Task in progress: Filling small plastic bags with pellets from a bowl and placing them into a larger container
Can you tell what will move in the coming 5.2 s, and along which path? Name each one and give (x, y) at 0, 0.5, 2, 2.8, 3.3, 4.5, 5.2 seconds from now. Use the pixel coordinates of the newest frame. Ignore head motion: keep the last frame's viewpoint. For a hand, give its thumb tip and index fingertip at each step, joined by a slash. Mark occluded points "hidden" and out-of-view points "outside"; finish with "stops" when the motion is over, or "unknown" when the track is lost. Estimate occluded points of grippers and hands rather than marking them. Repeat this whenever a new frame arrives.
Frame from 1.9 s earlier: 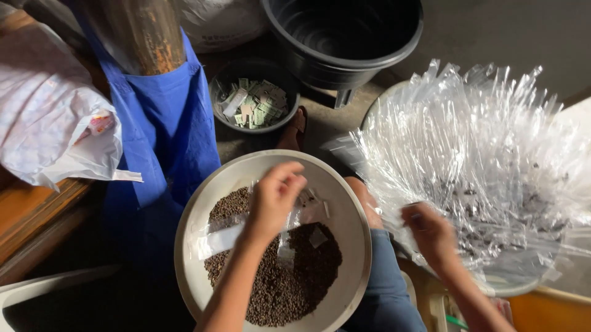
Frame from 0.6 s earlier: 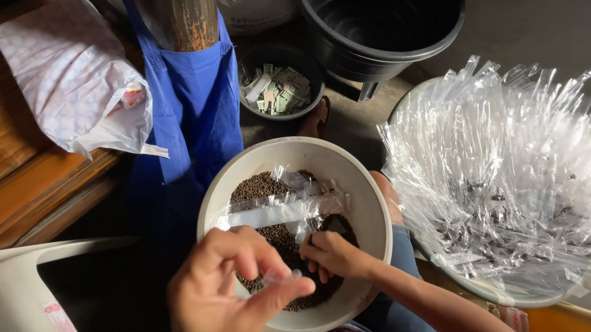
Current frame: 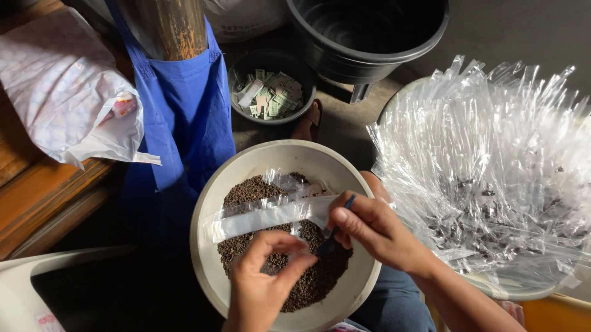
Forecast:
small blue measuring spoon: (335, 231) hidden (335, 280) (443, 200) hidden (339, 234) hidden
small clear plastic bag: (300, 258) (314, 229) (276, 247) hidden hidden hidden hidden
small clear plastic bag: hidden hidden hidden (267, 222) (281, 232) (311, 282) (320, 237)
left hand: (311, 260)/(298, 245) (297, 246)/(306, 264) (221, 215)/(229, 212) (314, 218)/(321, 212) (314, 231)/(308, 231) (329, 291)/(311, 278) (329, 263)/(323, 262)
right hand: (338, 214)/(331, 229) (360, 183)/(352, 171) (316, 277)/(321, 280) (431, 195)/(422, 190) (306, 245)/(298, 211) (336, 216)/(333, 241) (330, 230)/(333, 235)

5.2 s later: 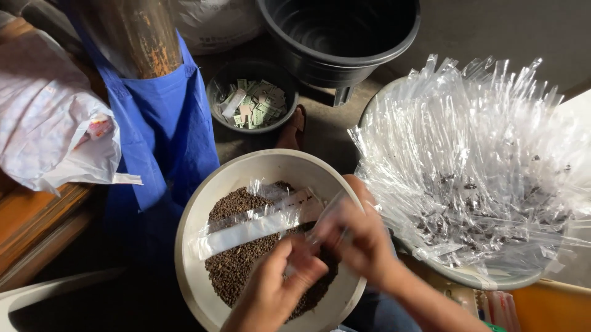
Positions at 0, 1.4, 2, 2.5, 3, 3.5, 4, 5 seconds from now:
small clear plastic bag: (309, 242) (305, 249) (448, 182) hidden hidden hidden hidden hidden
small clear plastic bag: hidden hidden (260, 223) (274, 209) (254, 297) (306, 273) (296, 258) (288, 255)
left hand: (320, 267)/(314, 266) (302, 240)/(300, 254) (320, 211)/(315, 200) (314, 200)/(312, 195) (283, 313)/(228, 283) (327, 282)/(302, 255) (338, 275)/(303, 220) (290, 256)/(284, 236)
right hand: (319, 234)/(322, 238) (311, 242)/(307, 239) (441, 208)/(441, 200) (332, 224)/(322, 199) (294, 261)/(295, 264) (314, 248)/(310, 255) (303, 269)/(296, 266) (296, 264)/(294, 260)

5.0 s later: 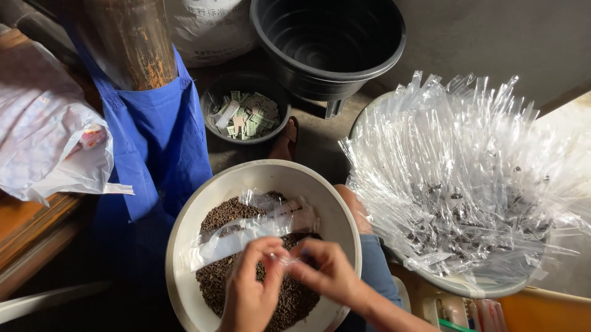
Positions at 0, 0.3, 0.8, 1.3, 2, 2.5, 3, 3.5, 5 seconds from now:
small blue measuring spoon: hidden (323, 258) (356, 261) (334, 254) (291, 240) (288, 252) (309, 247) hidden (331, 275)
small clear plastic bag: (282, 262) (295, 278) (304, 221) hidden hidden hidden hidden hidden hidden
small clear plastic bag: hidden hidden hidden (243, 234) (260, 248) (220, 288) (302, 272) (287, 260) (291, 255)
left hand: (284, 262)/(278, 242) (300, 270)/(296, 266) (272, 197)/(275, 193) (314, 210)/(309, 210) (292, 235)/(290, 223) (259, 312)/(195, 282) (319, 283)/(294, 260) (330, 269)/(292, 218) (270, 224)/(277, 215)
right hand: (290, 270)/(288, 266) (310, 267)/(309, 279) (343, 263)/(344, 257) (434, 199)/(427, 193) (278, 253)/(270, 248) (287, 264)/(290, 269) (309, 235)/(313, 246) (295, 262)/(290, 259) (306, 272)/(297, 266)

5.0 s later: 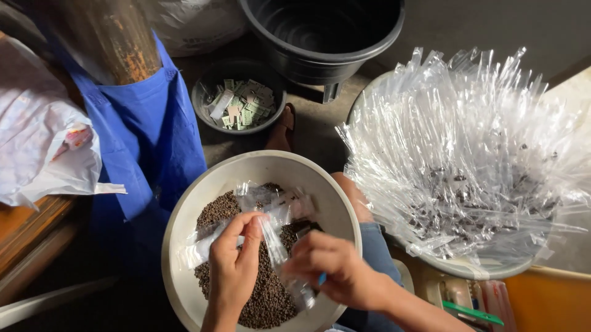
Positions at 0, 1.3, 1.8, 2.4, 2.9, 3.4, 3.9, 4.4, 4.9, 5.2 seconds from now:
small blue measuring spoon: (322, 279) (287, 296) hidden hidden (370, 164) (369, 216) (342, 224) (318, 209) (281, 229) (285, 230)
small clear plastic bag: (282, 258) (189, 292) hidden hidden hidden hidden hidden hidden hidden hidden
small clear plastic bag: hidden hidden hidden hidden (224, 241) (259, 213) (260, 210) (270, 212) (238, 241) (191, 282)
pile of filled clear plastic bags: (452, 161) (452, 161) (352, 124) (365, 129) (436, 168) stops
left hand: (260, 226)/(267, 217) (97, 288)/(99, 277) unknown
right hand: (297, 275)/(287, 270) (270, 295)/(274, 291) (292, 195)/(286, 159) (323, 202)/(327, 172) (350, 178)/(352, 153) (352, 208)/(338, 208) (321, 222)/(314, 225) (301, 213)/(313, 183) (264, 242)/(254, 244) (272, 259)/(270, 262)

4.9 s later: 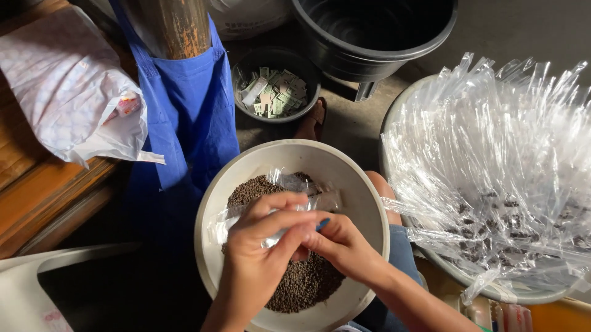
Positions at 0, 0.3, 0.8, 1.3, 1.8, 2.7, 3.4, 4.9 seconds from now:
small blue measuring spoon: (321, 225) (325, 226) (332, 229) (339, 216) (287, 262) (372, 202) hidden (341, 242)
small clear plastic bag: (282, 232) (256, 269) (312, 270) (304, 233) (310, 251) (324, 245) (300, 228) (310, 263)
left hand: (309, 229)/(316, 218) (264, 294)/(223, 275) (331, 279)/(313, 270) (313, 223)/(306, 212) (328, 260)/(321, 248) (333, 258)/(317, 242) (306, 233)/(288, 228) (312, 247)/(310, 242)
right hand: (303, 236)/(292, 237) (300, 253)/(298, 256) (330, 215)/(325, 235) (323, 224)/(310, 211) (313, 255)/(301, 246) (382, 195)/(364, 201) (299, 259)/(312, 254) (324, 249)/(322, 263)

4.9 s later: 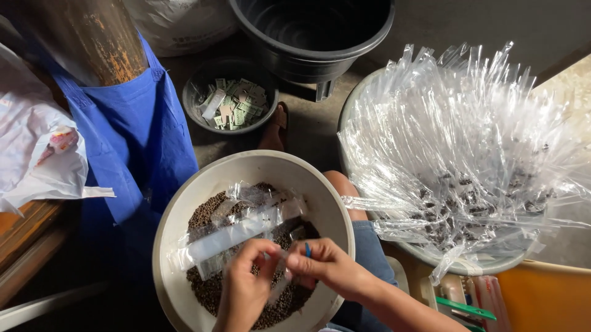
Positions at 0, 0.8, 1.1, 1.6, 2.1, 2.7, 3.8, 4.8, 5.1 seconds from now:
small blue measuring spoon: (307, 251) hidden hidden hidden (286, 238) (292, 262) hidden (458, 191) (439, 195)
small clear plastic bag: (280, 277) (445, 180) hidden hidden hidden hidden hidden hidden hidden
small clear plastic bag: hidden (233, 263) (232, 263) (216, 301) (274, 294) (271, 263) (283, 261) (447, 172) hidden
left hand: (281, 259)/(278, 254) (287, 242)/(291, 231) (285, 241)/(287, 234) outside (292, 297)/(271, 287) (313, 279)/(280, 231) (280, 282)/(277, 267) (297, 225)/(301, 219) (295, 230)/(299, 221)
right hand: (291, 261)/(291, 275) (437, 200)/(446, 188) (394, 203)/(371, 215) (263, 256)/(258, 252) (278, 229)/(281, 252) (282, 272)/(276, 270) (293, 251)/(288, 250) (443, 187)/(446, 185) (426, 188)/(419, 183)

